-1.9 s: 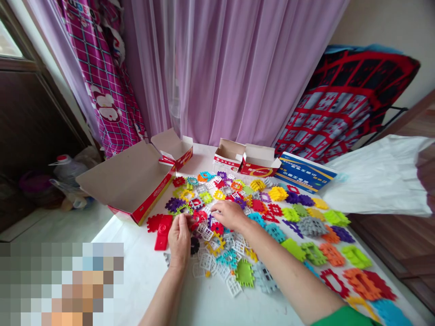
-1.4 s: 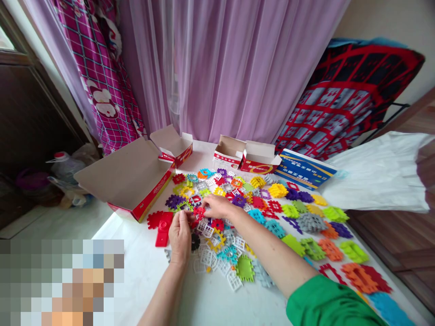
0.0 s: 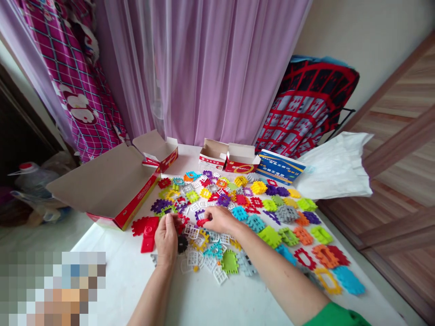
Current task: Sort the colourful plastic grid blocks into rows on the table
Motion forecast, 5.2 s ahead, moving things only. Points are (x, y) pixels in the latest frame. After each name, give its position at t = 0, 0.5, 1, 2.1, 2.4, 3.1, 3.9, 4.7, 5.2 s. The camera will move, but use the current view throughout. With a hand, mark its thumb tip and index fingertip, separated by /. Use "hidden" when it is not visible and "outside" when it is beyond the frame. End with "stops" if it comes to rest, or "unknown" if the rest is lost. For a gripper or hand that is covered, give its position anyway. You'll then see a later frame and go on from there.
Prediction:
small red block: (202, 222) (216, 208) (265, 215) (263, 216) (263, 216) (262, 214) (263, 214) hidden hidden
right hand: (207, 223)/(206, 220) (219, 210)/(216, 210) (270, 217)/(265, 214) (269, 220)/(264, 217) (269, 218)/(263, 216) (267, 219)/(266, 218) (264, 208)/(261, 208) (256, 212)/(253, 207) (246, 203)/(241, 196)

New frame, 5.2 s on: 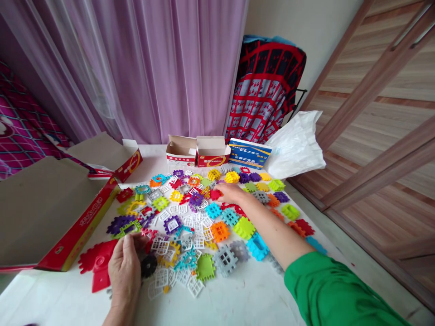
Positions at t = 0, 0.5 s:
red square block: (215, 195) (221, 188)

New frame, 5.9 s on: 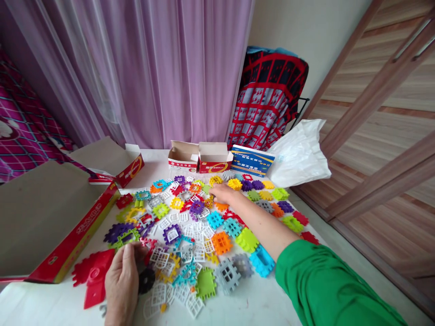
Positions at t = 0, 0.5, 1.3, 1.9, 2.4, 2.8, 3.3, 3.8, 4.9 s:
orange square frame block: (195, 188) (195, 188) (195, 188) (195, 188) (195, 188) (195, 188) (195, 188) (195, 188) (182, 194)
right hand: (216, 200)/(210, 198) (213, 202)/(209, 202) (214, 196)/(211, 196) (209, 192)/(208, 190) (217, 189)/(218, 194) (210, 198)/(215, 195) (209, 194)/(217, 191) (210, 195)/(217, 192) (183, 196)/(185, 192)

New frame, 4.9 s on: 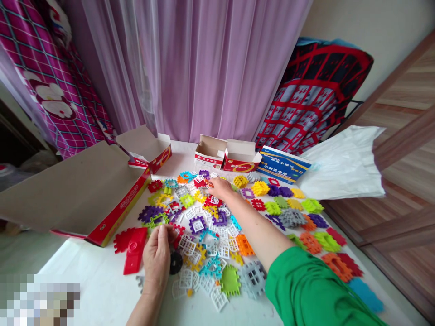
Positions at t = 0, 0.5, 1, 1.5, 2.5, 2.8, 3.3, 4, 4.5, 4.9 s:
orange square frame block: (208, 187) (221, 191) (242, 244) (254, 257) (382, 251) (385, 253) (399, 256) (389, 277) (369, 283) (366, 282)
left hand: (166, 225)/(171, 230) (170, 228)/(173, 230) (241, 255)/(227, 248) (266, 265)/(246, 265) (201, 259)/(196, 247) (200, 258)/(195, 248) (196, 256)/(192, 247) stops
right hand: (207, 189)/(209, 186) (226, 192)/(222, 190) (255, 249)/(249, 238) (262, 285)/(263, 250) (390, 263)/(383, 254) (396, 264)/(382, 255) (412, 270)/(391, 261) (391, 283)/(392, 279) (375, 291)/(374, 284) (387, 294)/(378, 285)

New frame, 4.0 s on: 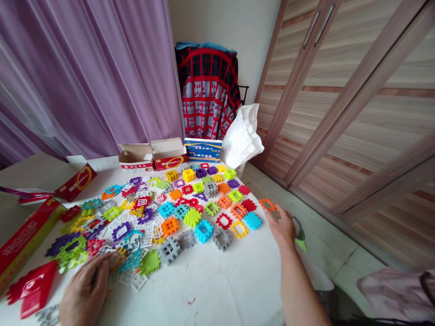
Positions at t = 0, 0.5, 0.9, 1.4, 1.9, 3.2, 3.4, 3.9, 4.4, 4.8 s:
orange square frame block: (268, 206) (263, 215) (261, 215) (266, 217) (257, 217) (263, 217) stops
red square frame block: (142, 202) (142, 202) (142, 202) (142, 202) (142, 202) (142, 202) (141, 205) (144, 200) (147, 196) (150, 192)
left hand: (107, 264)/(110, 257) (106, 264)/(109, 258) (106, 264)/(110, 257) (100, 268)/(109, 260) (98, 263)/(87, 255) (98, 257)/(105, 252) (100, 256)/(106, 253) (98, 253)/(102, 246) stops
right hand: (264, 209)/(271, 206) (264, 218)/(266, 214) (267, 217)/(268, 214) (271, 216)/(273, 209) (255, 219)/(254, 212) (170, 208)/(169, 208) (137, 208)/(146, 203) (136, 209)/(139, 202) unknown

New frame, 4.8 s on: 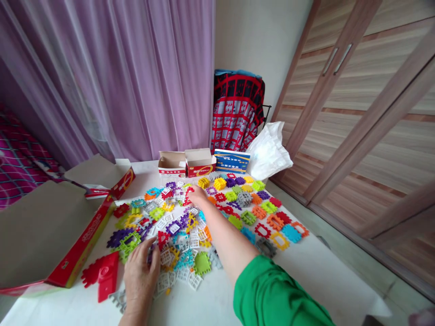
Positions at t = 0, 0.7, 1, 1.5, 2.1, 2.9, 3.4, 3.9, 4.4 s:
red square frame block: (188, 196) (202, 218) (206, 213) (209, 227) (235, 224) (266, 226) (272, 221) (252, 233) (238, 218)
left hand: (156, 247)/(156, 241) (185, 238)/(183, 238) (171, 252)/(176, 239) (213, 230)/(208, 238) (242, 225)/(233, 233) (170, 248)/(168, 243) (164, 256)/(161, 248) (238, 228)/(231, 226) (241, 218)/(233, 222)
right hand: (188, 198)/(185, 192) (201, 213)/(198, 211) (204, 212)/(201, 209) (213, 222)/(206, 217) (239, 235)/(237, 218) (272, 235)/(271, 224) (276, 230)/(274, 217) (266, 238)/(250, 222) (253, 227)/(247, 222)

